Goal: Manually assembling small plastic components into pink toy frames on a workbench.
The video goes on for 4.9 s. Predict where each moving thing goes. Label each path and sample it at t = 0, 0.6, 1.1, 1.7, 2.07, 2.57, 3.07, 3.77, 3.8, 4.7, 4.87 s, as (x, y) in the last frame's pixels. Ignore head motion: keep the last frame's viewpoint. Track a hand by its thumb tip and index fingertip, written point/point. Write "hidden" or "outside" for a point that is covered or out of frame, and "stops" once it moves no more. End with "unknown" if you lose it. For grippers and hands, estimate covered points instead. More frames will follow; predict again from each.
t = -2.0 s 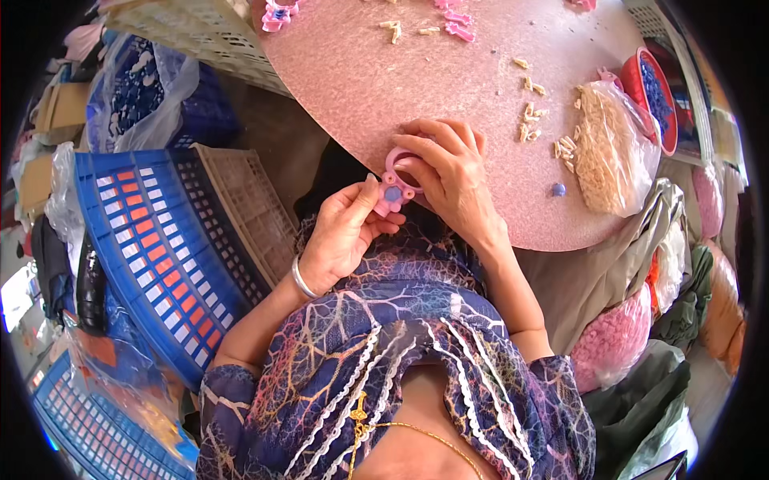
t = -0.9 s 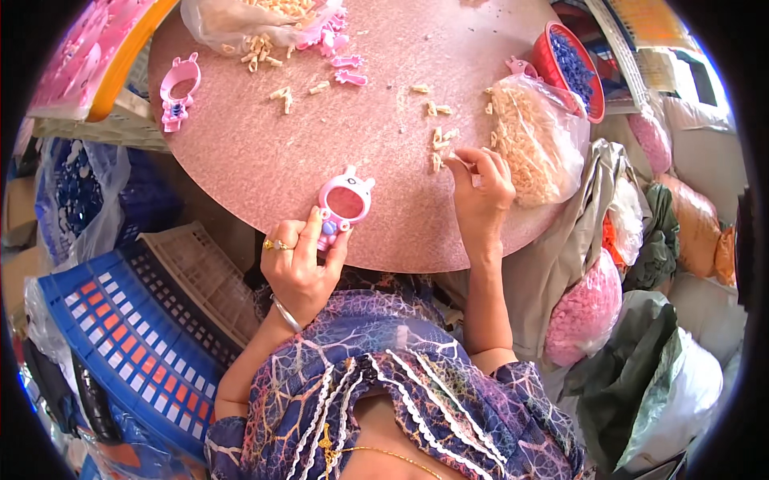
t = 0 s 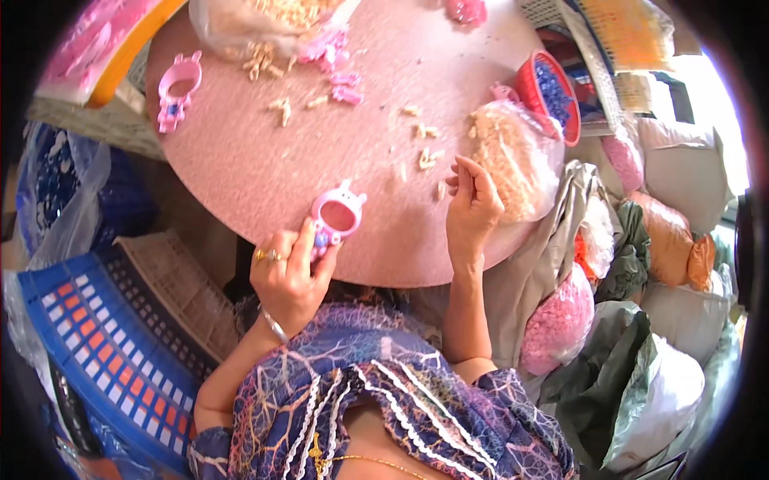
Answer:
pink bunny-shaped toy frame with blue button: (334, 221) (338, 222) (344, 205) (353, 203) (359, 205) (364, 204) (354, 207) (353, 194) (353, 194) (363, 204) (363, 205)
small pink toy arm piece: (346, 96) (349, 103) (372, 165) (356, 240) (350, 240) (346, 234) (353, 228) hidden hidden (349, 229) (349, 228)
small pink toy arm piece: (345, 80) (345, 80) (345, 80) (345, 80) (345, 80) (345, 80) (345, 80) (335, 225) (335, 226) (325, 218) (324, 217)
left hand: (330, 242)/(313, 220) (336, 249)/(315, 227) (331, 236)/(316, 212) (337, 238)/(317, 213) (340, 241)/(320, 211) (343, 241)/(325, 210) (339, 236)/(324, 208) (337, 231)/(324, 204) (338, 231)/(325, 204) (350, 239)/(330, 208) (349, 240)/(329, 209)
right hand: (463, 171)/(459, 158) (351, 118)/(352, 100) (383, 172)/(383, 153) (367, 240)/(373, 222) (365, 232)/(370, 225) (356, 225)/(371, 221) (360, 107)/(367, 92) (353, 209)/(350, 201) (353, 215)/(350, 205) (347, 211)/(342, 202) (346, 207)/(341, 198)

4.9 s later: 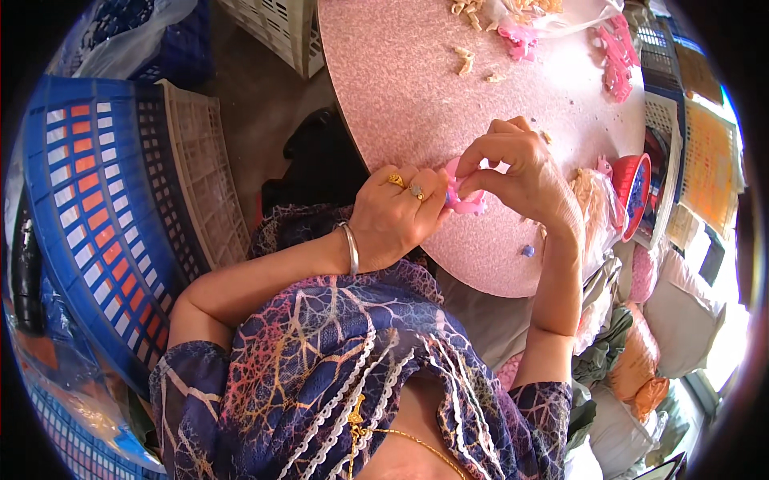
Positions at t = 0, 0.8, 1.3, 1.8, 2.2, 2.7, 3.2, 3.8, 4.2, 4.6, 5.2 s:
pink bunny-shaped toy frame with blue button: (458, 184) (459, 182) (458, 144) outside hidden hidden hidden hidden hidden hidden hidden
bunch of pink toy shells: (615, 65) (615, 65) (615, 65) (615, 65) (615, 65) (615, 65) (615, 65) (627, 68) (601, 62) (566, 52) (547, 106)
left hand: (441, 211)/(448, 174) (437, 206)/(447, 170) (453, 153)/(466, 154) (445, 149)/(451, 123) (456, 176)/(468, 153) (441, 175)/(453, 153) (443, 193)/(460, 177) (440, 195)/(457, 179) (416, 198)/(431, 186) (431, 198)/(452, 186) (450, 174)/(459, 158)
right hand: (465, 183)/(467, 173) (510, 146)/(519, 108) (518, 156)/(500, 128) unknown

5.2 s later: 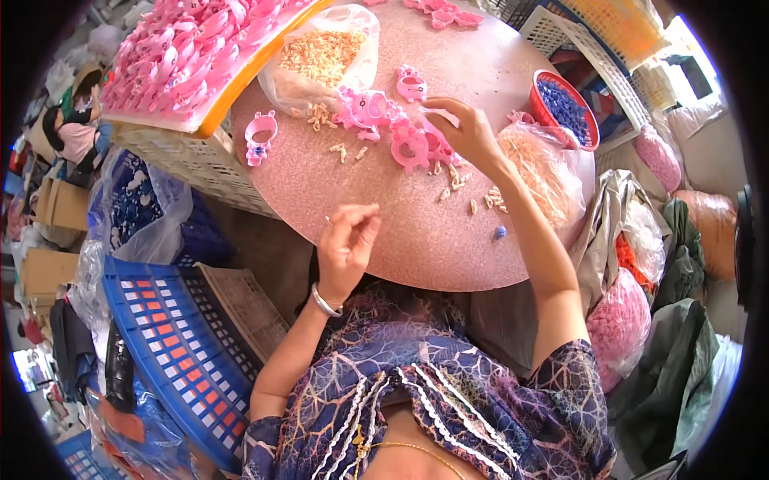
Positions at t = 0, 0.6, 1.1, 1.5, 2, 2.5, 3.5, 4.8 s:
pink bunny-shaped toy frame with blue button: (260, 139) (260, 139) (257, 138) (311, 180) (345, 197) (371, 201) stops
small beige plastic peg: hidden hidden hidden hidden hidden (451, 201) (387, 215) (372, 168)
left hand: (377, 225)/(373, 211) (346, 99)/(370, 89) (277, 150)/(251, 132) (328, 197)/(292, 172) (360, 226)/(326, 188) (376, 235)/(352, 199) (386, 231)/(352, 205) (382, 234)/(356, 216)
right hand: (428, 116)/(425, 103) (429, 166)/(419, 158) (424, 177)/(421, 162) (376, 165)/(368, 155) (467, 192)/(467, 184) (450, 206)/(451, 196) (398, 214)/(396, 206) (379, 160)/(384, 158)

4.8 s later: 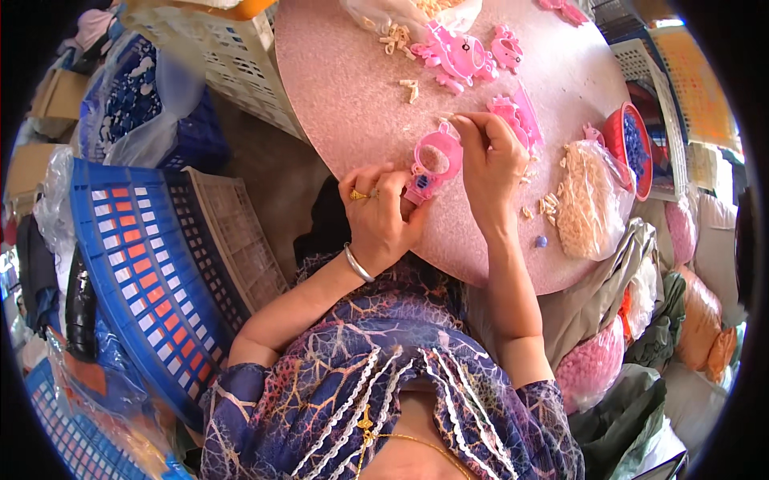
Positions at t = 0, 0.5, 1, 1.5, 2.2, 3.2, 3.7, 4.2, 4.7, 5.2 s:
pink bunny-shaped toy frame with blue button: (433, 164) (411, 151) (404, 137) (405, 155) (418, 154) (405, 168) (425, 173) (438, 165) (434, 163) (443, 178)
small beige plastic peg: (447, 121) (478, 103) (409, 150) (389, 171) (402, 172) (392, 180) (413, 184) (425, 179) (420, 179) hidden
small beige plastic peg: hidden hidden hidden hidden hidden hidden (529, 195) (498, 189) (459, 183) (440, 193)
left hand: (426, 198)/(409, 170) (403, 188)/(400, 155) (385, 174)/(367, 137) (365, 155)/(401, 129) (383, 167)/(410, 137) (398, 188)/(394, 165) (416, 197)/(414, 169) (422, 192)/(423, 164) (421, 196)/(421, 161) (425, 211)/(425, 174)
right hand: (460, 117)/(465, 117) (486, 107)/(489, 109) (409, 165)/(426, 145) (397, 188)/(397, 173) (413, 187)/(412, 152) (556, 197)/(556, 183) (527, 196)/(539, 190) (500, 191)/(505, 187) (470, 194)/(475, 189) (447, 206)/(455, 193)

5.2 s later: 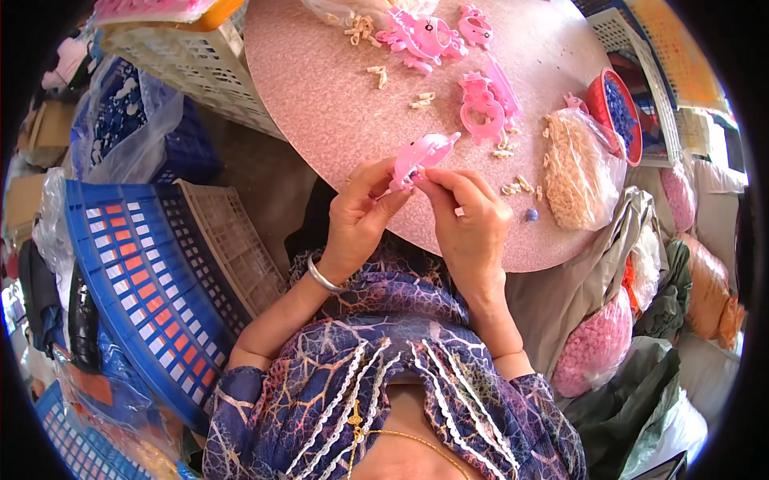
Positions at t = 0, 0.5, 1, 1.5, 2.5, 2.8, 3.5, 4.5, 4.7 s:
pink bunny-shaped toy frame with blue button: (419, 160) (420, 159) (422, 163) (421, 161) (410, 148) (384, 152) (366, 202) (387, 184) (391, 178)
left hand: (406, 194)/(401, 157) (403, 194)/(407, 153) (404, 195)/(401, 159) (409, 202)/(409, 165) (404, 198)/(402, 167) (344, 166)/(364, 163) (328, 205)/(350, 213) (396, 215)/(373, 188) (393, 202)/(380, 180)
right hand: (426, 186)/(432, 172) (416, 183)/(428, 174) (431, 181)/(444, 173) (424, 175)/(442, 163) (431, 155)/(430, 146) (444, 160)/(440, 149) (382, 193)/(384, 173) (400, 172)/(399, 156) (405, 171)/(403, 153)

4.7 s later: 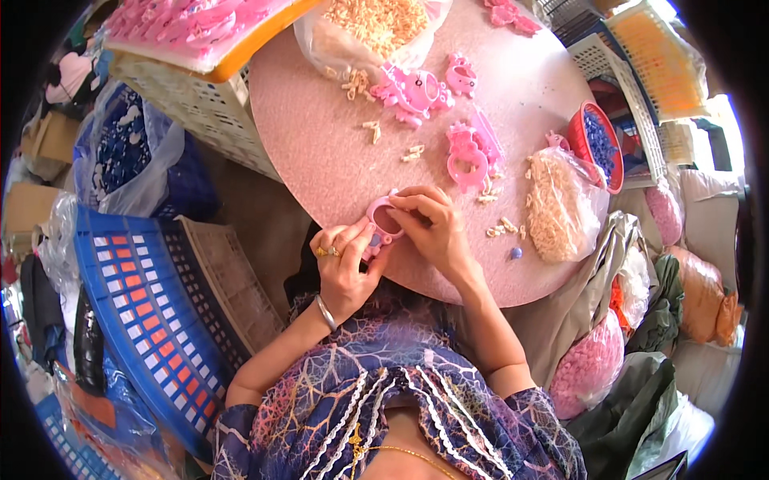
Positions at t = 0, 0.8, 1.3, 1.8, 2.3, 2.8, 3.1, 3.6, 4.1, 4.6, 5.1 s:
pink bunny-shaped toy frame with blue button: (383, 223) (392, 213) (395, 208) (397, 213) (395, 210) (395, 216) stops
small pink toy arm piece: hidden (411, 113) (439, 204) (414, 231) (399, 230) (404, 226) (401, 222) (400, 220) (403, 226) (407, 222) (412, 219)
small pink toy arm piece: hidden hidden hidden hidden hidden hidden hidden hidden (419, 123) (395, 209) (392, 213)
left hand: (386, 245)/(373, 226) (387, 236)/(380, 216) (395, 231)/(382, 211) (392, 240)/(382, 218) (392, 241)/(385, 216) (389, 242)/(381, 219) (389, 238)/(380, 218) (389, 237)/(378, 219) (392, 241)/(382, 220) (397, 234)/(375, 204) (401, 239)/(382, 207)
right hand: (396, 217)/(394, 200) (419, 120)/(416, 113) (429, 205)/(443, 188) (407, 234)/(417, 222) (402, 231)/(415, 226) (418, 198)/(416, 181) (450, 117)/(446, 109) (452, 101)/(455, 74) (409, 127)/(415, 119) (405, 209)/(401, 203) (398, 204)/(396, 200)

